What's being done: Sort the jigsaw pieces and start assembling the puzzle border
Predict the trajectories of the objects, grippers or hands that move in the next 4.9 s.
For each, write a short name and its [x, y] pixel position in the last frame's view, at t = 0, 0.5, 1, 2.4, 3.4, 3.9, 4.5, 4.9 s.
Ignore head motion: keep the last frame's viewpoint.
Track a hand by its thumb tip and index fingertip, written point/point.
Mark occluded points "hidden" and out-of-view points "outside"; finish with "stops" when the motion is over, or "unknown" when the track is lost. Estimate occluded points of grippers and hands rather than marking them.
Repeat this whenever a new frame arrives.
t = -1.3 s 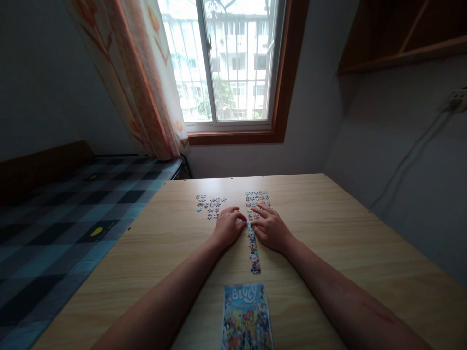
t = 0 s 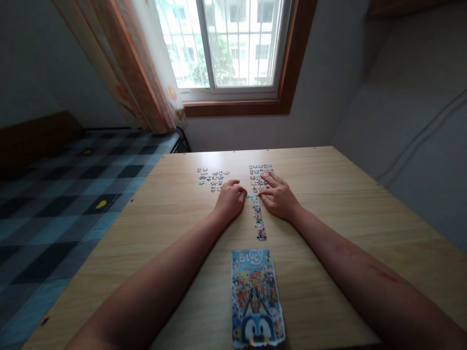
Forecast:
pale blue jigsaw edge piece: [205, 170] [205, 170] [205, 170] [205, 170] [202, 170] [201, 171] [220, 186] [235, 198]
left hand: [244, 191]/[247, 194] [244, 193]/[249, 195] [235, 193]/[244, 191] [239, 206]/[241, 211] [193, 175]/[195, 169] [198, 168]/[201, 169] [236, 160]/[235, 172] [234, 198]/[236, 196]
right hand: [262, 196]/[258, 197] [268, 190]/[262, 189] [274, 186]/[269, 186] [277, 181]/[272, 182] [278, 180]/[272, 182] [276, 180]/[271, 181] [273, 181]/[267, 183] [265, 189]/[258, 188]

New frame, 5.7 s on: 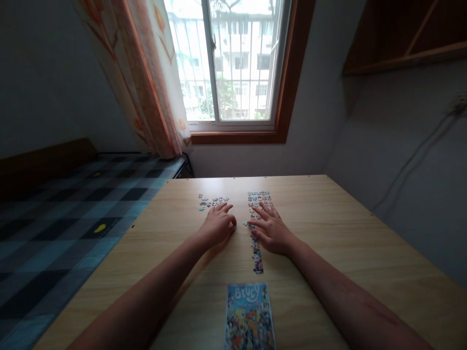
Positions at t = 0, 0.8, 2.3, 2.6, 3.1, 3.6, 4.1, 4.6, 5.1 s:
pale blue jigsaw edge piece: [234, 227] hidden [242, 223] stops
left hand: [233, 228]/[235, 226] [230, 231]/[234, 231] [239, 223]/[243, 223] [240, 222]/[243, 222] [243, 223]/[246, 226] [243, 224]/[246, 226] [231, 210]/[236, 208] [238, 223]/[243, 223] [238, 221]/[243, 220]
right hand: [253, 232]/[247, 224] [253, 231]/[248, 226] [251, 233]/[246, 224] [252, 233]/[246, 222] [256, 225]/[250, 218] [258, 224]/[252, 222] [257, 225]/[252, 221] [263, 216]/[259, 213] [284, 205]/[282, 198]

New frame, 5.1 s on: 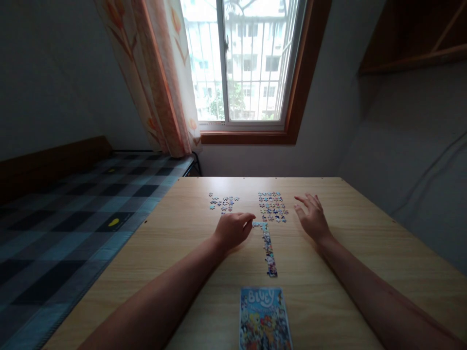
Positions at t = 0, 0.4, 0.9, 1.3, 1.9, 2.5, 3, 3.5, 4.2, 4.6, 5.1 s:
turquoise jigsaw edge piece: [212, 207] hidden hidden hidden [232, 232] [241, 229] [246, 225] stops
left hand: [250, 220]/[255, 219] [208, 199]/[211, 194] [207, 201]/[208, 201] [195, 210]/[194, 210] [226, 231]/[230, 231] [235, 228]/[238, 229] [241, 225]/[243, 222] [243, 223]/[244, 222] [247, 222]/[247, 221] [243, 224]/[252, 223] [231, 208]/[237, 206]
right hand: [297, 206]/[295, 199] [314, 206]/[317, 197] [315, 207]/[316, 198] [315, 208]/[316, 200] [315, 209]/[317, 198] [308, 206]/[309, 199] [269, 219]/[258, 219] [260, 227]/[253, 223] [259, 227]/[254, 224] [271, 211]/[264, 207] [281, 205]/[272, 204]

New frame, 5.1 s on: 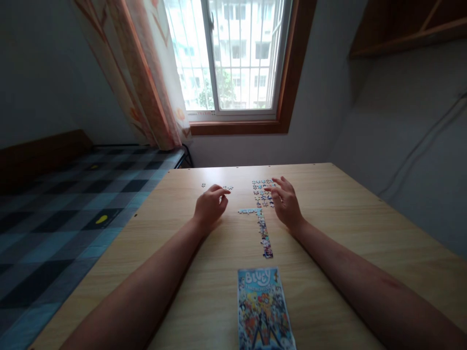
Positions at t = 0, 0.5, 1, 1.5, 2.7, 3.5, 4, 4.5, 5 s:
sky blue jigsaw edge piece: hidden hidden hidden [224, 218] [230, 212] [238, 211] stops
left hand: [224, 197]/[230, 195] [203, 195]/[206, 197] [205, 215]/[205, 210] [219, 213]/[224, 211] [227, 214]/[230, 216] [234, 211]/[235, 212] [236, 211]/[236, 212] stops
right hand: [273, 191]/[265, 190] [272, 192]/[264, 192] [269, 194]/[261, 194] [266, 197]/[259, 202] [252, 213]/[247, 212] [249, 215]/[242, 211] [249, 216]/[242, 213] [249, 217]/[242, 213] [265, 196]/[257, 199]

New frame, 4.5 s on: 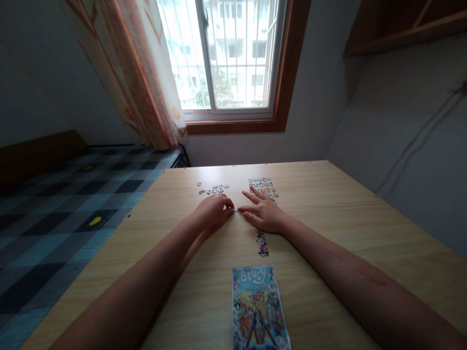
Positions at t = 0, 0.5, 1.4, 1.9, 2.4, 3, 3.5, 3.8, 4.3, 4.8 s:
left hand: [232, 210]/[233, 211] [233, 208]/[234, 208] [229, 198]/[232, 211] unknown
right hand: [244, 216]/[238, 211] [260, 194]/[253, 197] [267, 192]/[258, 199] [279, 187]/[268, 193] [274, 189]/[270, 199] [271, 192]/[271, 203] stops

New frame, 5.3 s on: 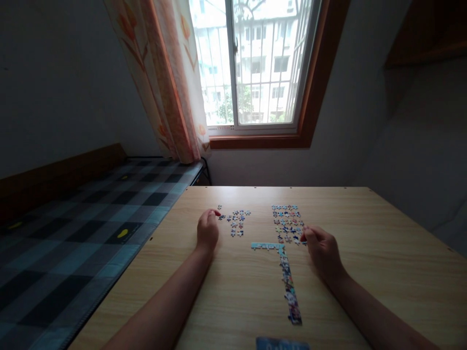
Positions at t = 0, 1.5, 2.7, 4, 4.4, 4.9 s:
blue patterned jigsaw piece: [242, 212] [242, 212] [242, 262] [256, 263] [256, 250] [256, 247]
left hand: [212, 213]/[219, 217] [241, 211]/[241, 210] [241, 260]/[243, 264] [248, 262]/[253, 260] [249, 251]/[252, 250] [251, 249]/[253, 247]
right hand: [305, 228]/[304, 243] [299, 229]/[299, 243] [295, 231]/[299, 248] [277, 242]/[278, 251] [268, 241]/[267, 248] [265, 252]/[256, 253]

